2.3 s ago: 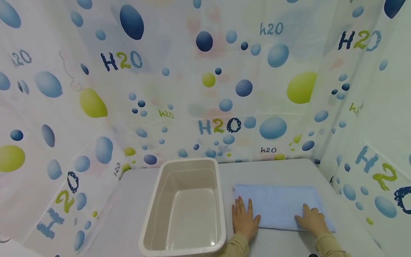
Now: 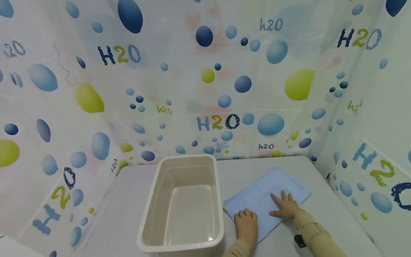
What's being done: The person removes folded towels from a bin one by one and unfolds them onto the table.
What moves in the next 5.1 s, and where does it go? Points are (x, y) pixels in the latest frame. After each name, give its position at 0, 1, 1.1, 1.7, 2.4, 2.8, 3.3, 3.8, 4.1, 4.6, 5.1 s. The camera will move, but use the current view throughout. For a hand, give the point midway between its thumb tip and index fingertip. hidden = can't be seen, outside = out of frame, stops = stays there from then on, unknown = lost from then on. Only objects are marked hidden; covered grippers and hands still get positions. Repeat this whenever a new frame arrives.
light blue towel: (267, 203) (268, 203) (268, 203) (264, 203) (258, 202) (258, 201) (256, 202) stops
left hand: (248, 217) (243, 206) (243, 206) (242, 210) (245, 221) (249, 229) (254, 237) (251, 233) (246, 227) (237, 223) (236, 219)
right hand: (266, 204) (256, 209) (256, 209) (254, 208) (254, 207) (254, 208) (255, 209) (246, 202) (234, 196) (225, 194) (233, 195)

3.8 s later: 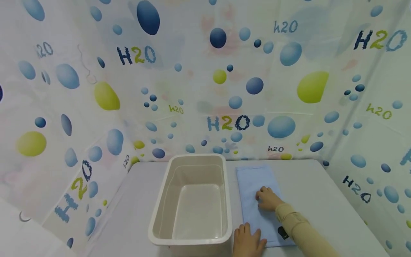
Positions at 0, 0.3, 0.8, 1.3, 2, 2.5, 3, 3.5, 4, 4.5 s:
light blue towel: (263, 204) (263, 204) (262, 204) (262, 203) (263, 203) (264, 203) (265, 203) (265, 204) (270, 204) (276, 203)
left hand: (258, 234) (253, 228) (244, 223) (243, 220) (248, 219) stops
right hand: (253, 203) (242, 197) (233, 195) (240, 196) (247, 193) (257, 192) (269, 193) (277, 192) (287, 194) (299, 195)

